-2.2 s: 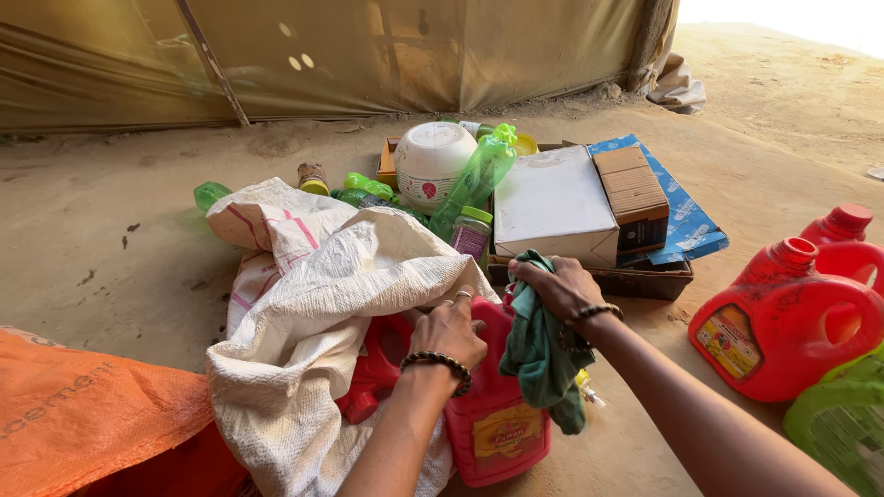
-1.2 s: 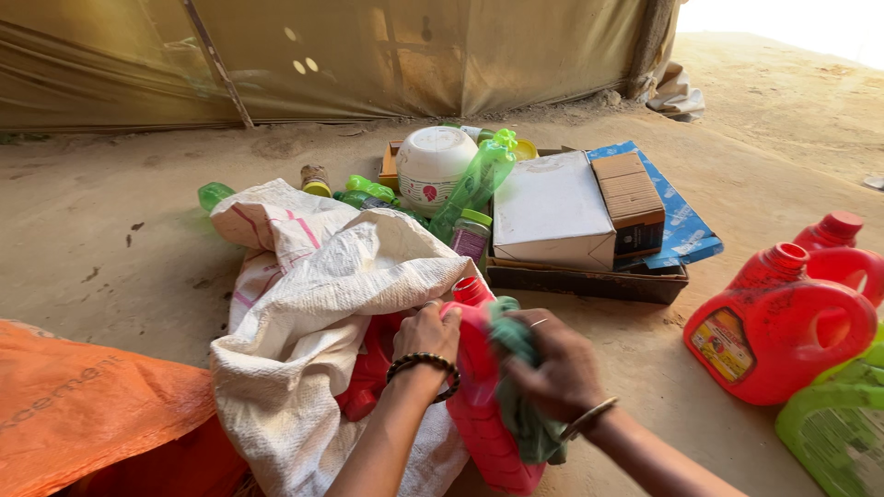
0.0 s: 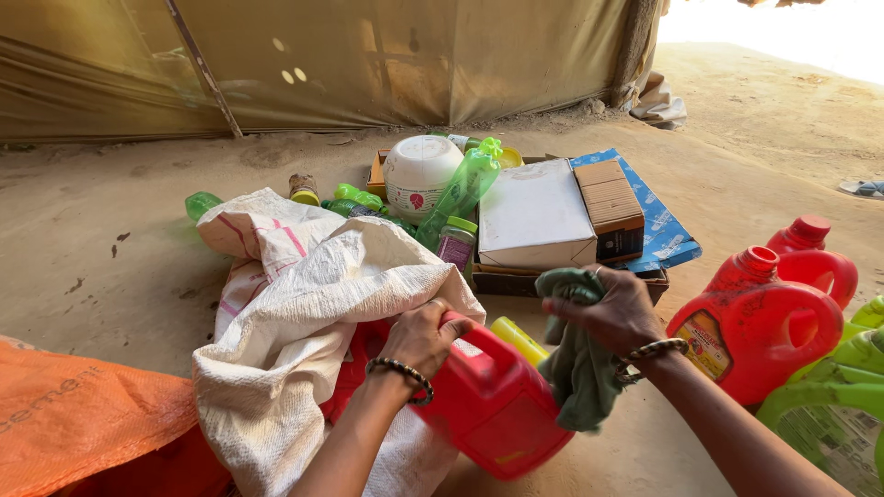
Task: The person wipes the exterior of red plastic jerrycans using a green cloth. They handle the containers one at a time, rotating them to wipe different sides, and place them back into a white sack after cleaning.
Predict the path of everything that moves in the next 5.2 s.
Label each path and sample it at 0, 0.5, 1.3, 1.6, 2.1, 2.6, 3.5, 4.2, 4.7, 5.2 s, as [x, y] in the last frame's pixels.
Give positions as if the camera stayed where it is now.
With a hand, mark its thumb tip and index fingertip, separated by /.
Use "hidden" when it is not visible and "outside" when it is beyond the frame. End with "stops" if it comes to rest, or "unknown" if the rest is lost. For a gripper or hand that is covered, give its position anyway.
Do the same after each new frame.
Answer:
red plastic jerrycan with yellow label: [490, 400] [429, 399] [448, 381] [468, 378] [455, 378] [447, 378] [442, 366] [457, 389] [433, 406] [463, 399]
green cloth: [580, 356] [475, 381] [500, 394] [544, 401] [515, 412] [503, 414] [482, 401] [521, 418] [468, 419] [542, 444]
left hand: [471, 322]/[456, 323] [443, 305]/[433, 324] [444, 311]/[430, 309] [448, 310]/[427, 305] [458, 309]/[435, 301] [450, 309]/[427, 304] [420, 317]/[413, 317] [394, 353]/[401, 362] [391, 361]/[397, 369] [407, 365]/[405, 377]
right hand: [548, 307]/[554, 291] [458, 425]/[446, 344] [477, 418]/[468, 343] [518, 364]/[540, 343] [493, 438]/[467, 334] [475, 435]/[474, 338] [447, 432]/[463, 369] [524, 356]/[525, 351] [434, 397]/[448, 352] [538, 371]/[554, 376]

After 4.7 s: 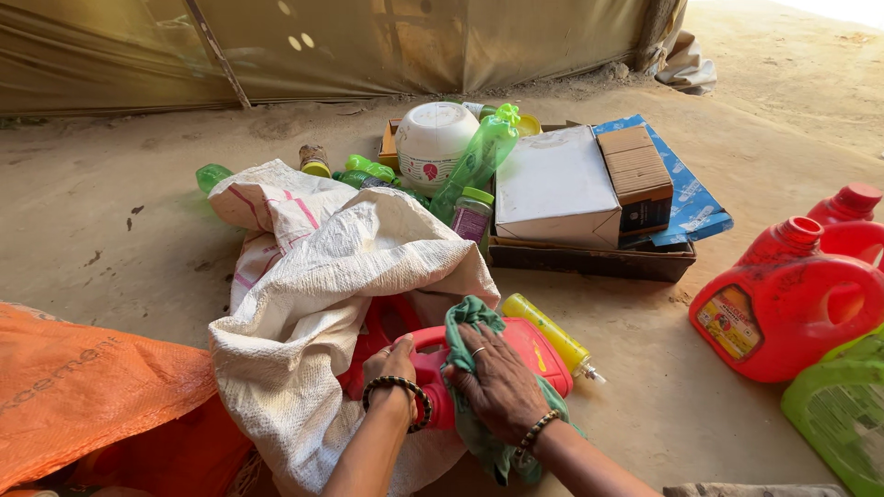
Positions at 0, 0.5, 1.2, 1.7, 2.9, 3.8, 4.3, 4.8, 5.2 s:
red plastic jerrycan with yellow label: [449, 380] [480, 373] [473, 385] [502, 375] [517, 375] [493, 379] [497, 376] stops
green cloth: [486, 393] [560, 418] [536, 401] [584, 405] [612, 408] [531, 449] [536, 451] [536, 449] [546, 445]
left hand: [406, 335]/[412, 343] [422, 339]/[420, 351] [428, 350]/[411, 338] [449, 341]/[432, 322] [467, 334]/[447, 317] [469, 325]/[455, 308] stops
right hand: [451, 371]/[465, 326] [557, 345]/[573, 351] [475, 354]/[472, 321] [583, 322]/[596, 318] [628, 314]/[621, 345] [488, 363]/[487, 348] [506, 369]/[504, 355] [502, 363]/[502, 349] [522, 352]/[527, 341]

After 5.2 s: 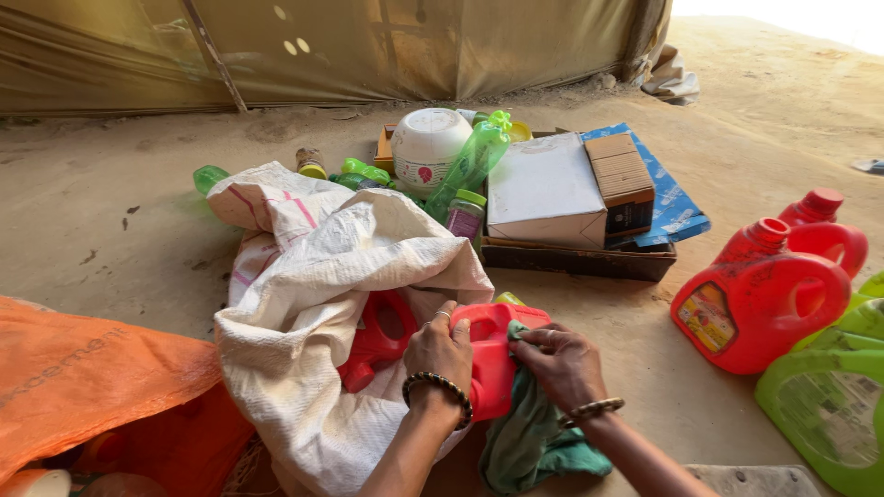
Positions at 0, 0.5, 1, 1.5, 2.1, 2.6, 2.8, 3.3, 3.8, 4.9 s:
red plastic jerrycan with yellow label: [492, 362] [475, 356] [477, 348] [475, 348] [469, 357] [469, 360] [468, 360] [474, 360] [470, 363] [460, 366]
green cloth: [532, 428] [510, 440] [510, 436] [511, 436] [510, 443] [505, 446] [505, 448] [508, 445] [498, 413] [513, 426]
left hand: [462, 318]/[448, 301] [427, 320]/[415, 310] [418, 319]/[407, 309] [414, 321]/[403, 311] [414, 320]/[404, 311] [405, 326]/[397, 316] [408, 324]/[398, 315] [412, 326]/[401, 317] [414, 330]/[404, 320] [469, 395]/[420, 318]
right hand: [510, 340]/[514, 331] [498, 397]/[492, 384] [474, 394]/[467, 379] [474, 394]/[466, 379] [499, 384]/[490, 374] [504, 391]/[499, 381] [507, 384]/[499, 375] [514, 398]/[502, 390] [459, 367]/[451, 340] [482, 359]/[478, 331]

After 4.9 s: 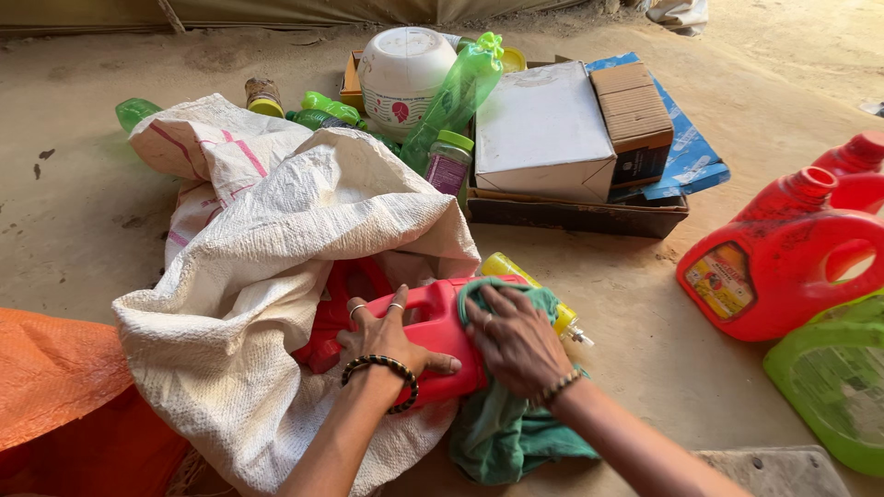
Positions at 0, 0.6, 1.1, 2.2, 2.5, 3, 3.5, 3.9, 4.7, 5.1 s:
red plastic jerrycan with yellow label: [447, 340] [448, 332] [458, 335] [471, 336] [483, 328] [485, 321] [443, 312] [423, 310] [415, 326] [432, 322]
green cloth: [508, 407] [512, 384] [503, 420] [511, 423] [514, 419] [548, 407] [512, 358] [500, 371] [525, 362] [497, 384]
left hand: [458, 374]/[401, 283] [456, 371]/[402, 281] [460, 374]/[406, 284] [449, 314]/[416, 293] [447, 284]/[418, 300] [460, 349]/[452, 282] [431, 304]/[413, 234] [425, 324]/[406, 251] [395, 331]/[379, 267] [410, 346]/[364, 249]
right hand: [473, 332]/[469, 299] [495, 379]/[481, 348] [505, 379]/[492, 363] [507, 356]/[513, 340] [491, 401]/[540, 307] [513, 354]/[525, 272] [452, 311]/[458, 249] [466, 277]/[455, 243] [419, 332]/[421, 266] [475, 342]/[487, 284]

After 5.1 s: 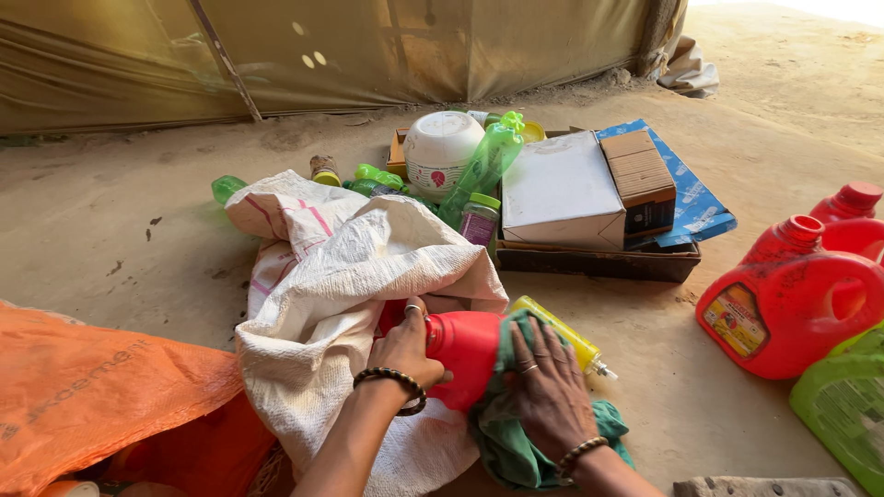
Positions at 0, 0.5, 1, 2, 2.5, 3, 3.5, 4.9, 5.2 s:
red plastic jerrycan with yellow label: [467, 356] [454, 360] [454, 359] [480, 356] [437, 351] [451, 343] [438, 346] [471, 359] [459, 353]
green cloth: [525, 411] [538, 398] [527, 408] [549, 432] [519, 398] [528, 423] [518, 402] [550, 420] [543, 401]
left hand: [448, 377]/[410, 295] [437, 368]/[412, 303] [432, 375]/[407, 302] [431, 373]/[402, 300] [425, 352]/[356, 320] [417, 344]/[353, 315] [413, 349]/[352, 314] [398, 378]/[398, 313] [434, 367]/[370, 323]
right hand: [504, 374]/[512, 323] [457, 362]/[457, 313] [482, 351]/[487, 316] [579, 362]/[576, 349] [454, 359]/[468, 308] [514, 383]/[518, 367] [461, 321]/[456, 285] [561, 322]/[565, 320] [550, 300]/[541, 299]

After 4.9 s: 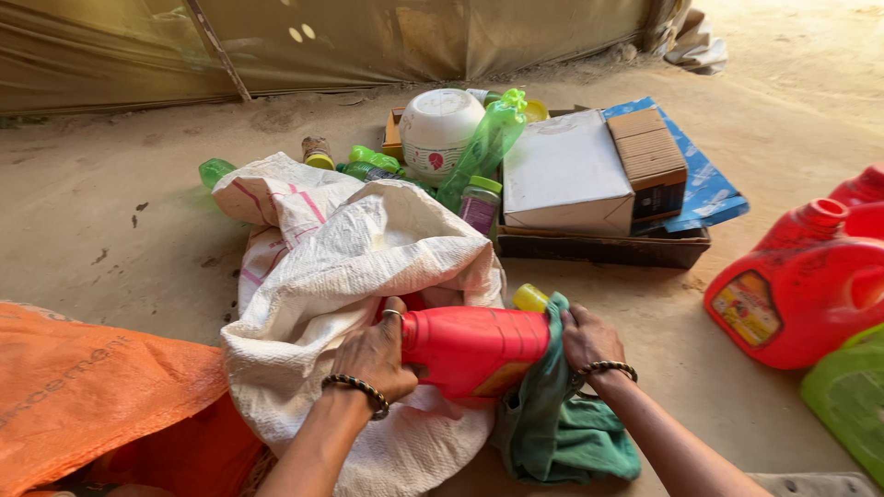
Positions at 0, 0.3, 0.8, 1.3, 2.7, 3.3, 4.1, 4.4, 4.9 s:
red plastic jerrycan with yellow label: [474, 352] [461, 345] [449, 341] [459, 330] [499, 318] [496, 301] [496, 294] [497, 292] [494, 284]
green cloth: [555, 411] [550, 395] [544, 415] [533, 415] [571, 372] [537, 352] [523, 363] [533, 389] [529, 373]
left hand: [398, 373]/[397, 304] [435, 360]/[367, 315] [413, 333]/[365, 354] [426, 325]/[380, 331] [486, 286]/[453, 255] [474, 250]/[456, 236] [472, 244]/[447, 237] [471, 243]/[445, 236] [471, 241]/[452, 231]
right hand: [567, 311]/[571, 308] [557, 290]/[548, 288] [504, 377]/[494, 348] [480, 408]/[461, 361] [566, 273]/[572, 252] [493, 334]/[470, 289] [491, 340]/[466, 317] [506, 389]/[483, 372] [509, 345]/[480, 314]

